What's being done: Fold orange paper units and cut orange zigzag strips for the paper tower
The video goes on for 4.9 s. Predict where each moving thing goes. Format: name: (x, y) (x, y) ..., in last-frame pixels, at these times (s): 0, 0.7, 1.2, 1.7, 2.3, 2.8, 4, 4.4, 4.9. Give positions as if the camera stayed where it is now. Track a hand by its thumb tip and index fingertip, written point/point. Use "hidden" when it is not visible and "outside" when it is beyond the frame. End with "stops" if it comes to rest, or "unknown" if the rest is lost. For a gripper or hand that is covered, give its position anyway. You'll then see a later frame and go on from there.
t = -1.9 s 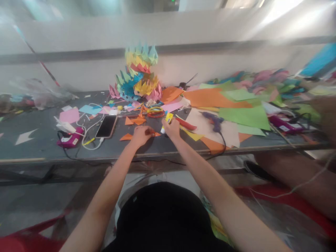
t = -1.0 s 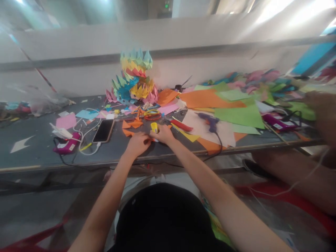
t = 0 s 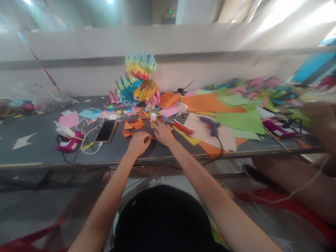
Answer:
folded orange paper unit: (170, 129) (168, 131) (172, 134) (175, 137) (161, 137) (159, 138) (154, 140) stops
right hand: (156, 131)/(150, 121) (169, 129)/(164, 129) (175, 131)/(170, 134) (177, 131)/(174, 134) (167, 136)/(165, 137) (164, 138)/(163, 138) (156, 140)/(156, 140) stops

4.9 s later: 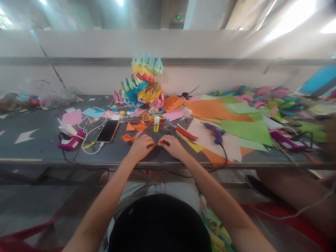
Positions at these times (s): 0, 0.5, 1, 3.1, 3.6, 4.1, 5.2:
chain of orange paper units: (143, 141) (144, 141) (145, 143) (140, 135) stops
folded orange paper unit: (156, 144) (159, 143) (159, 144) (163, 138) (163, 138) (163, 138) hidden
folded orange paper unit: (130, 127) (130, 127) (130, 127) (130, 127) (132, 125) (136, 120) (161, 136)
left hand: (155, 144)/(155, 146) (156, 144)/(158, 145) (154, 143)/(156, 146) (146, 133)/(153, 133) (133, 130)/(131, 127) (139, 123)/(138, 123) (160, 138)/(158, 136)

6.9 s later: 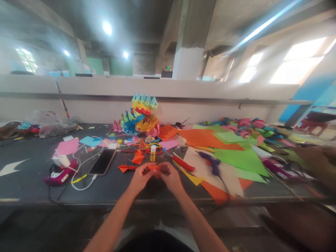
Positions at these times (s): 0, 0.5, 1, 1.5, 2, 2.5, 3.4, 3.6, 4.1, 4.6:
left hand: (157, 170)/(156, 165) (156, 169)/(154, 168) (155, 168)/(155, 170) (158, 172)/(159, 172) (157, 171)/(158, 171) (154, 168)/(154, 171) (147, 164)/(149, 162) (148, 165)/(149, 162) (151, 167)/(151, 164) (151, 168)/(151, 166)

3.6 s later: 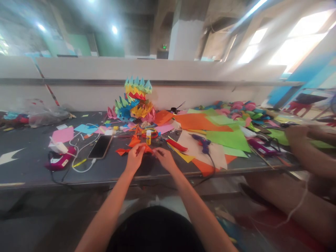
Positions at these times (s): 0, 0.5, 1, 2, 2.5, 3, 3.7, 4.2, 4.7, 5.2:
yellow and white glue stick: (149, 138) (149, 138) (149, 138) (149, 138) (149, 138) (149, 138) (149, 138) (155, 132) (154, 142) (148, 146)
chain of orange paper units: (130, 151) (130, 151) (130, 151) (133, 152) (132, 150) (127, 152) (126, 153) (125, 154) (125, 156) (125, 156)
folded orange paper unit: (146, 148) (149, 149) (150, 150) (158, 149) (158, 149) (158, 149) (158, 149) (158, 149) hidden hidden
left hand: (144, 147)/(145, 145) (148, 149)/(147, 146) (148, 149)/(148, 148) (153, 153)/(156, 150) (151, 148)/(154, 143) (145, 149)/(148, 146) (145, 150)/(145, 149) (145, 153)/(144, 154) (146, 154)/(146, 156) (143, 151)/(142, 156)
right hand: (153, 150)/(151, 153) (154, 150)/(152, 152) (155, 149)/(153, 152) (169, 142)/(167, 142) (168, 151)/(168, 151) (179, 142)/(178, 141) (168, 141)/(168, 142) (153, 135)/(155, 129) (152, 143)/(152, 143) (146, 149)/(149, 149)

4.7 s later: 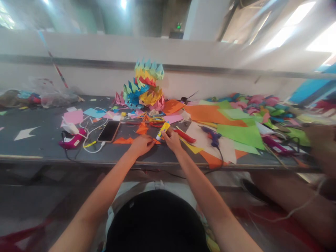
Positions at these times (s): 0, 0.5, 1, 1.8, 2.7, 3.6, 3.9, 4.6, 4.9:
yellow and white glue stick: (163, 131) (157, 134) (159, 133) (168, 132) (161, 134) (157, 138) (169, 133) (161, 134) (162, 134)
chain of orange paper units: (135, 141) (135, 141) (135, 141) (136, 142) (139, 140) (139, 138) (141, 140) stops
left hand: (155, 142)/(154, 144) (152, 139)/(150, 144) (152, 138)/(150, 143) (154, 142)/(155, 138) (153, 146)/(155, 147) (153, 142)/(148, 148) (152, 140)/(151, 145) (155, 140)/(153, 131) (154, 139)/(153, 133)
right hand: (161, 132)/(161, 132) (154, 137)/(157, 137) (156, 136)/(159, 138) (167, 128)/(166, 131) (159, 134)/(160, 134) (154, 142)/(155, 140) (166, 129)/(166, 133) (161, 133)/(161, 133) (162, 131)/(161, 133)

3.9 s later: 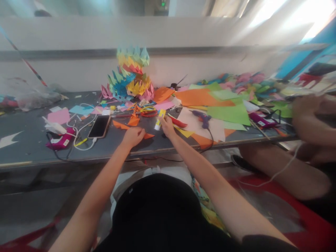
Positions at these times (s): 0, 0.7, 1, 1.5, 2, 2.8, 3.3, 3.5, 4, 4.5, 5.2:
yellow and white glue stick: (160, 120) (152, 121) (152, 122) (152, 121) (155, 115) (152, 119) (150, 114) stops
folded orange paper unit: hidden hidden hidden hidden hidden hidden hidden (166, 123) (159, 122) (154, 127) (153, 127)
left hand: (145, 130)/(145, 135) (147, 129)/(144, 120) (146, 128)/(144, 122) (142, 126)/(141, 123) (137, 122)/(137, 123) (137, 125)/(143, 124) (139, 134)/(148, 132) (142, 137)/(149, 135) (145, 132)/(149, 131) (142, 127)/(141, 124) (144, 130)/(146, 127)
right hand: (157, 117)/(158, 120) (152, 121)/(152, 122) (153, 119)/(153, 121) (153, 120)/(154, 121) (154, 120)/(158, 113) (149, 122)/(150, 120) (152, 120)/(153, 112) (167, 118)/(163, 116) (161, 124)/(161, 125) (156, 130)/(157, 130) (155, 128)/(158, 130)

